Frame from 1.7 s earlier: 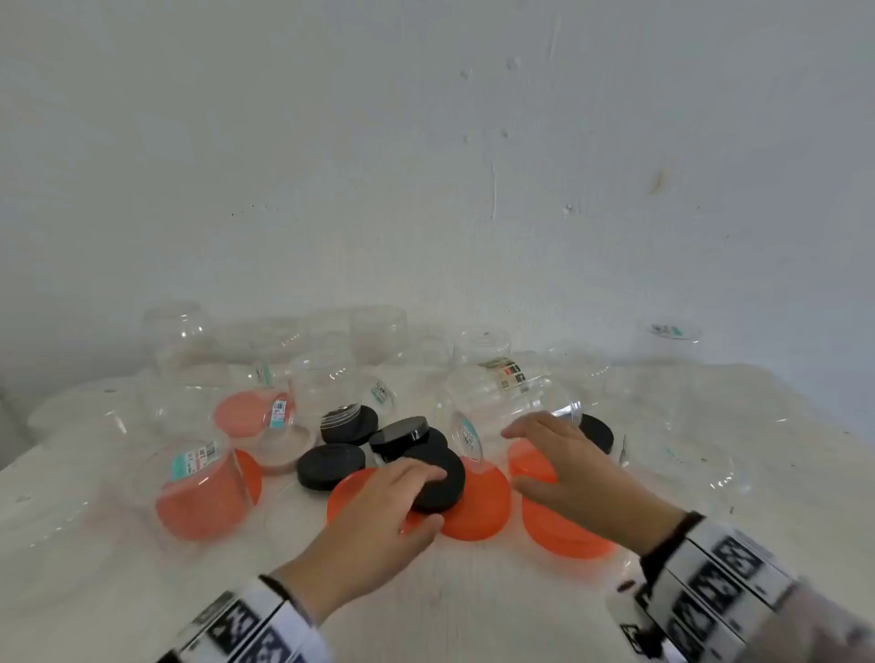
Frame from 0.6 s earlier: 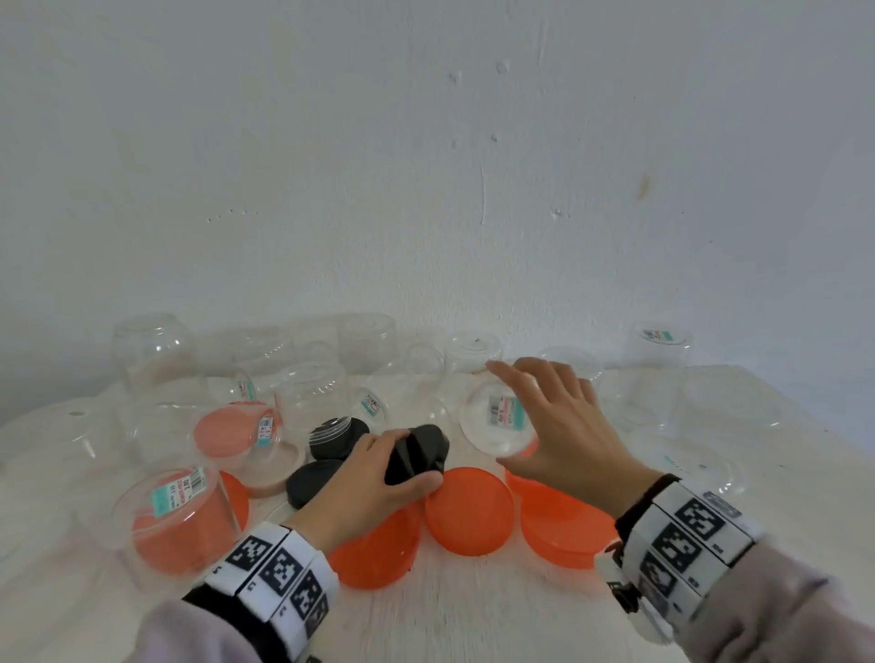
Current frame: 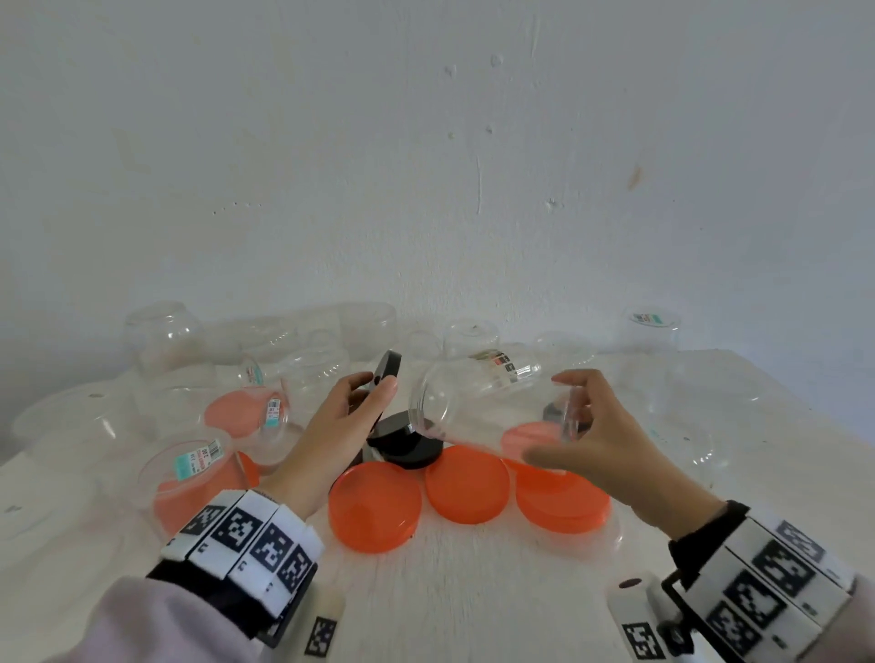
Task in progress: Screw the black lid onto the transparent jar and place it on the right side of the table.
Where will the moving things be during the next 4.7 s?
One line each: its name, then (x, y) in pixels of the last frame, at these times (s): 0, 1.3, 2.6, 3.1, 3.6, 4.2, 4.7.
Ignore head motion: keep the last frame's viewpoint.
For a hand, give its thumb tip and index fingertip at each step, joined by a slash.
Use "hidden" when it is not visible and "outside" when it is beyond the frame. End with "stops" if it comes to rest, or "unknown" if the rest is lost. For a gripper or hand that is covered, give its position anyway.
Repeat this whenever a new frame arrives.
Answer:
black lid: (386, 375) (407, 381) (444, 393) (493, 413) (492, 418) stops
transparent jar: (495, 407) (460, 463) (484, 464) (484, 487) stops
left hand: (391, 378)/(385, 370) (423, 390)/(402, 366) (471, 409)/(443, 377) (521, 448)/(488, 377) (523, 455)/(478, 370) (508, 503)/(485, 419) (511, 500)/(471, 421)
right hand: (519, 454)/(547, 381) (488, 542)/(503, 487) (485, 524)/(477, 433) (476, 504)/(477, 416) (489, 512)/(485, 416) (482, 454)/(446, 368) (485, 461)/(432, 397)

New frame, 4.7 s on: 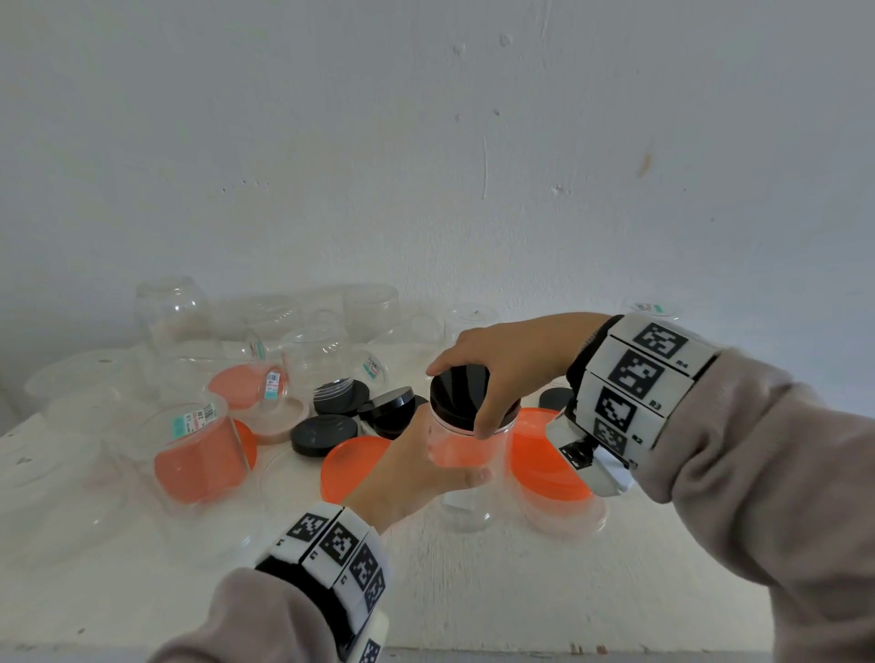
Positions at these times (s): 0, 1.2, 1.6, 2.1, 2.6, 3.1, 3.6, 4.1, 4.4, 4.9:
left hand: (493, 474)/(461, 398) (497, 470)/(464, 405) (498, 471)/(464, 405) (495, 468)/(459, 404) (496, 469)/(459, 407) (495, 469)/(461, 419) (496, 468)/(462, 408) stops
right hand: (468, 434)/(422, 372) (429, 418)/(453, 375) (456, 433)/(424, 377) (467, 437)/(423, 380) (462, 438)/(424, 375) (446, 431)/(437, 371) (431, 423)/(444, 372) (430, 423)/(441, 373) (457, 436)/(421, 387) (460, 438)/(419, 388)

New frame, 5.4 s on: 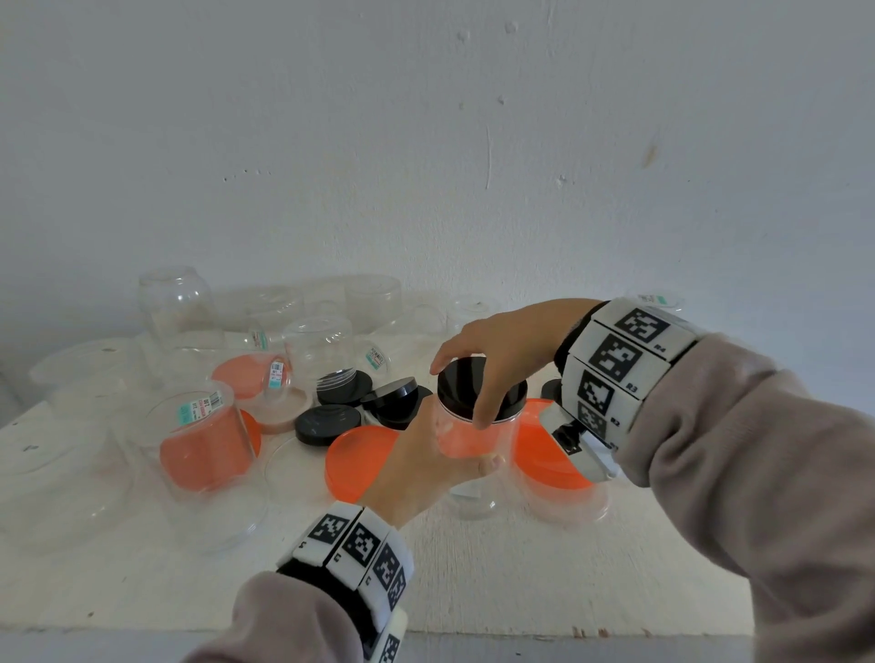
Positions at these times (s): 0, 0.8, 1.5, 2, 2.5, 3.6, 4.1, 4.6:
right hand: (468, 428)/(428, 372) (446, 417)/(443, 366) (444, 418)/(441, 362) (450, 422)/(442, 365) (451, 420)/(441, 363) (463, 428)/(436, 361) (460, 423)/(452, 374) (451, 414)/(463, 383)

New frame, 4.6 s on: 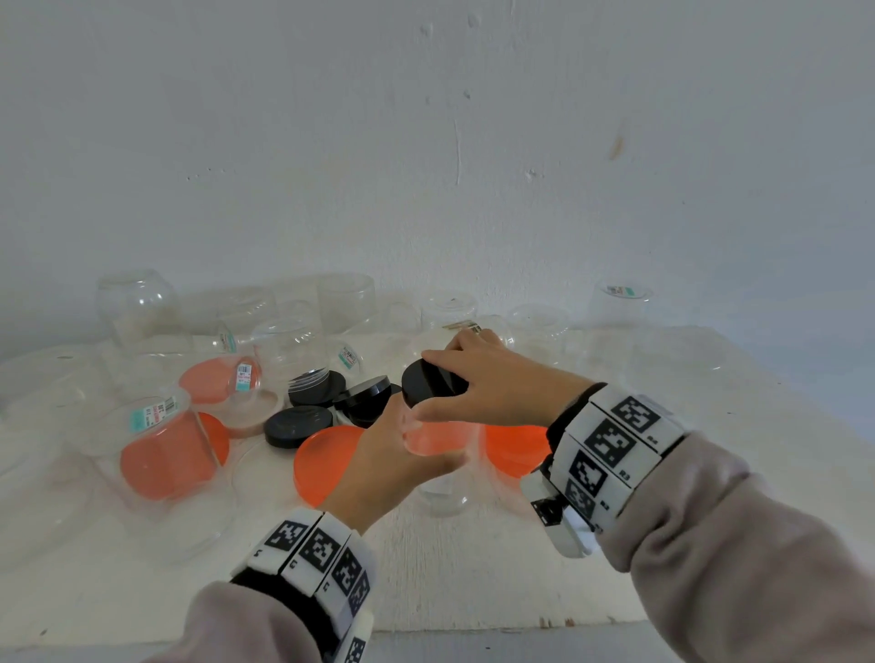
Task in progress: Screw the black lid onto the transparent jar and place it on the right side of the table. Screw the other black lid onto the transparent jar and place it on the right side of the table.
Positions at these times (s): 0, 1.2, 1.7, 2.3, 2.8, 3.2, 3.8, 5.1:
black lid: (439, 388) (537, 311) (759, 189) (703, 270) (705, 280) stops
transparent jar: (443, 454) (518, 366) (715, 227) (695, 297) (696, 320) stops
black lid: (364, 395) (364, 395) (360, 399) (361, 395) (362, 393) (363, 391) (363, 369) (370, 353)
transparent jar: (618, 332) (618, 332) (618, 332) (618, 332) (618, 332) (620, 301) (628, 225) (442, 458)
left hand: (467, 454)/(435, 407) (459, 439)/(448, 366) (384, 380)/(359, 376) (383, 383)/(355, 373) (382, 390)/(367, 384) (382, 395)/(364, 386) (386, 365)/(345, 354) (382, 341)/(354, 323)
right hand: (414, 411)/(429, 379) (489, 362)/(489, 296) (722, 221)/(770, 187) (689, 298)/(711, 281) (643, 280)/(660, 275) (600, 307)/(604, 268) (617, 253)/(648, 207) (463, 532)/(458, 466)

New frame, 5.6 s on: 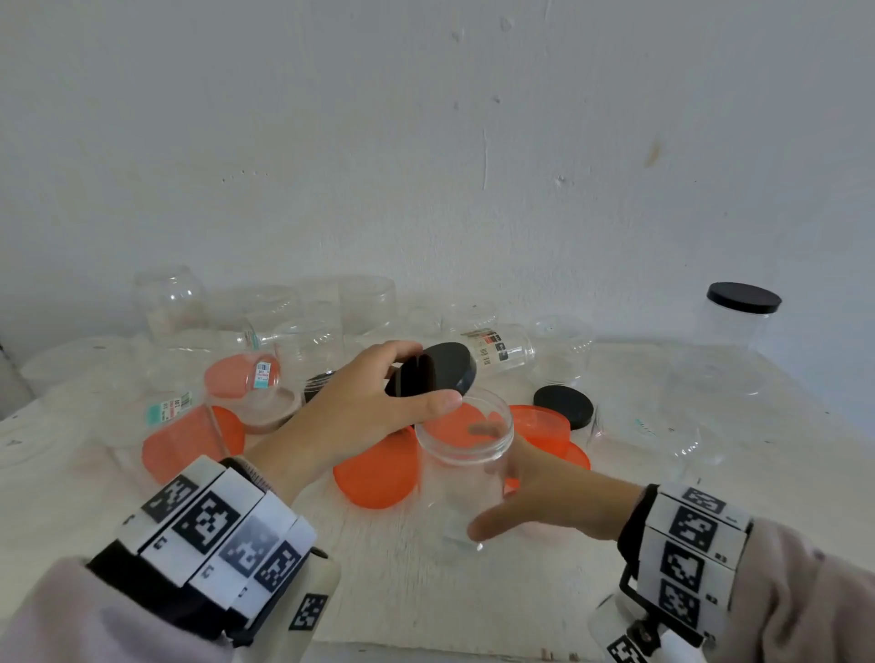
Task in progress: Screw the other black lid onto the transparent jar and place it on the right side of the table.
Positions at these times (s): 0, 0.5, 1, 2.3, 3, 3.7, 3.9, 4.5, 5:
black lid: (436, 373) (471, 413) (461, 414) (468, 416) stops
left hand: (457, 395)/(438, 344) (494, 444)/(478, 369) (468, 492)/(440, 379) (486, 496)/(456, 403) stops
right hand: (464, 535)/(458, 424) (453, 503)/(461, 397) (483, 457)/(470, 339) (451, 462)/(414, 394) (439, 459)/(431, 393) (439, 460)/(424, 391) (417, 448)/(454, 394) (420, 452)/(443, 396) (417, 448)/(457, 394)

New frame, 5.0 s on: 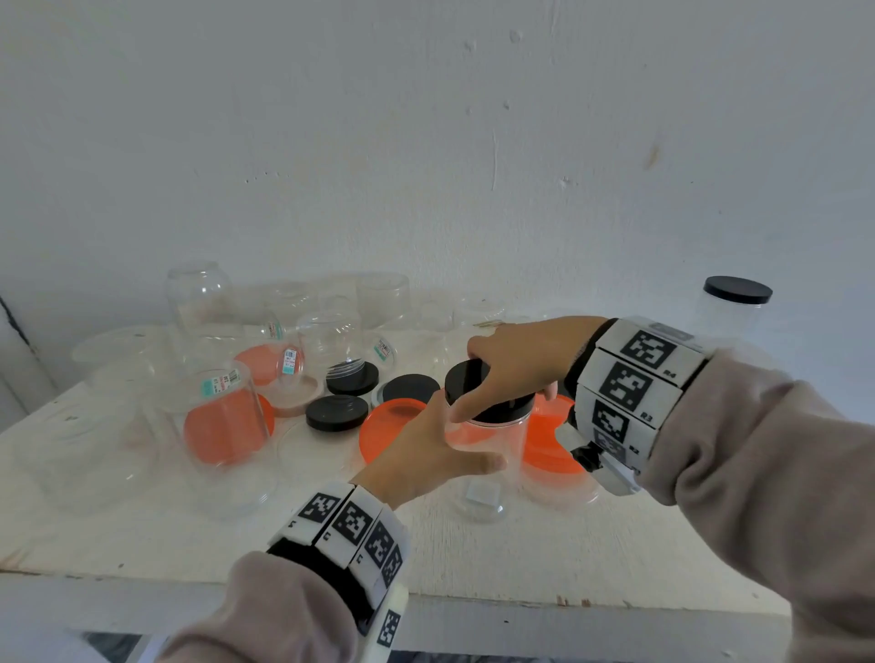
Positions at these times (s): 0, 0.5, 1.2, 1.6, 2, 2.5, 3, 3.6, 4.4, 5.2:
right hand: (446, 416)/(477, 372) (465, 427)/(455, 371) (452, 422)/(436, 371) (437, 403)/(444, 371) (446, 415)/(441, 377) (448, 413)/(445, 370) (447, 412)/(471, 391) (446, 404)/(469, 379) (459, 418)/(429, 376) (450, 420)/(446, 370)

